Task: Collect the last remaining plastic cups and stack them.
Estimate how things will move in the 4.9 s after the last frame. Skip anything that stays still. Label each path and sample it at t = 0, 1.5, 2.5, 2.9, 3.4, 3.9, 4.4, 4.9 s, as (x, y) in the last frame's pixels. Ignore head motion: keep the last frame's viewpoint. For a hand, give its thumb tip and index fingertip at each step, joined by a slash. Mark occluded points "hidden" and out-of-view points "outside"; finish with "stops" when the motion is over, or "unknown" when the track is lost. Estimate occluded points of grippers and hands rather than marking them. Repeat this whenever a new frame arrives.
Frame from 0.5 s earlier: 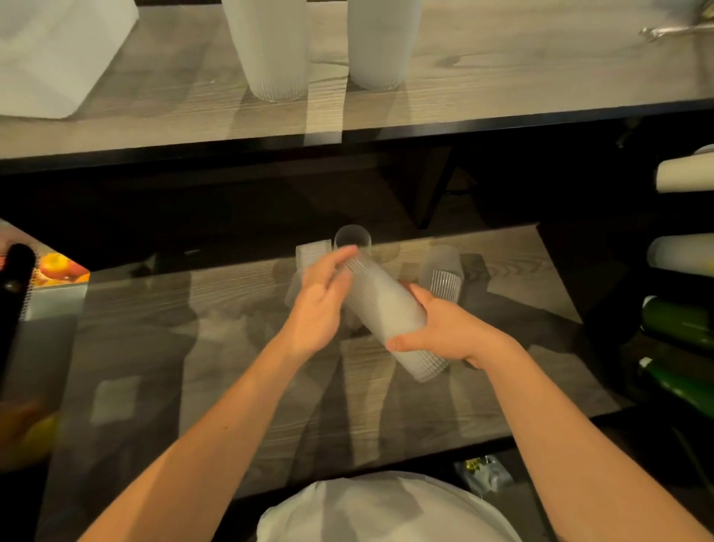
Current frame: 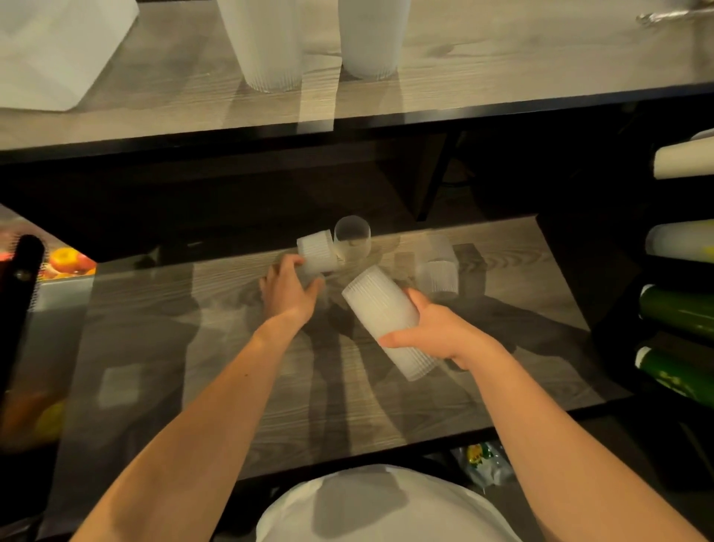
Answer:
stack of ribbed plastic cups: (388, 322) (479, 311) (486, 326) (476, 316) (463, 321) (432, 306) (415, 314) (428, 291)
clear plastic cup: (318, 253) (318, 253) (318, 253) (318, 253) (318, 253) (325, 255) (373, 279) hidden
clear plastic cup: (436, 272) (439, 263) (409, 282) (395, 257) (401, 264) hidden hidden hidden
left hand: (318, 279)/(303, 259) (447, 275)/(433, 246) (424, 289)/(401, 251) (409, 248)/(390, 218) (403, 237)/(398, 260) (345, 269)/(316, 231) (387, 270)/(393, 261) (353, 227)/(352, 236)
right hand: (379, 340)/(401, 284) (473, 347)/(477, 275) (483, 352)/(481, 283) (472, 343)/(476, 280) (461, 343)/(463, 287) (429, 330)/(435, 267) (418, 341)/(411, 282) (427, 318)/(432, 264)

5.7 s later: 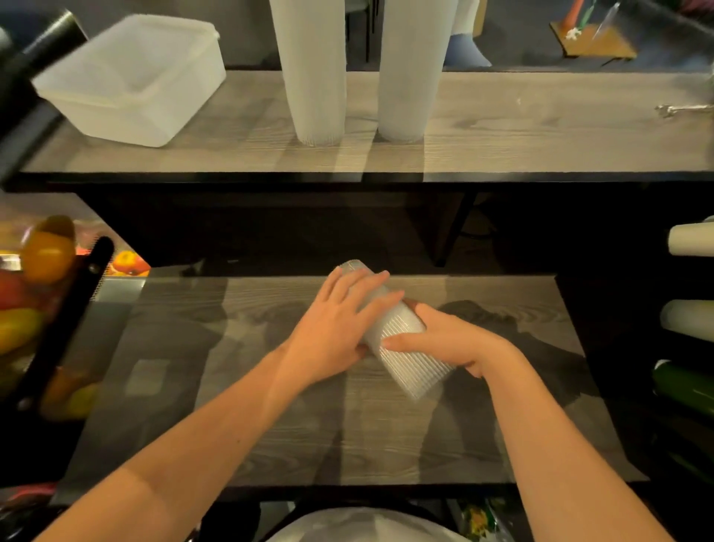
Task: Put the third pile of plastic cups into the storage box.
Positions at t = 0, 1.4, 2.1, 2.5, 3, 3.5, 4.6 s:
stack of ribbed plastic cups: (395, 333) outside outside outside (28, 7) outside outside
stack of ribbed plastic cups: (412, 61) (414, 19) outside outside outside outside outside
stack of ribbed plastic cups: (312, 65) (312, 65) (312, 65) (312, 65) (312, 65) (312, 65) outside
left hand: (369, 346)/(395, 293) (357, 35)/outside outside outside (85, 41)/outside outside outside
right hand: (380, 339)/(387, 304) (378, 86)/(423, 39) (108, 16)/outside outside (108, 22)/outside outside outside

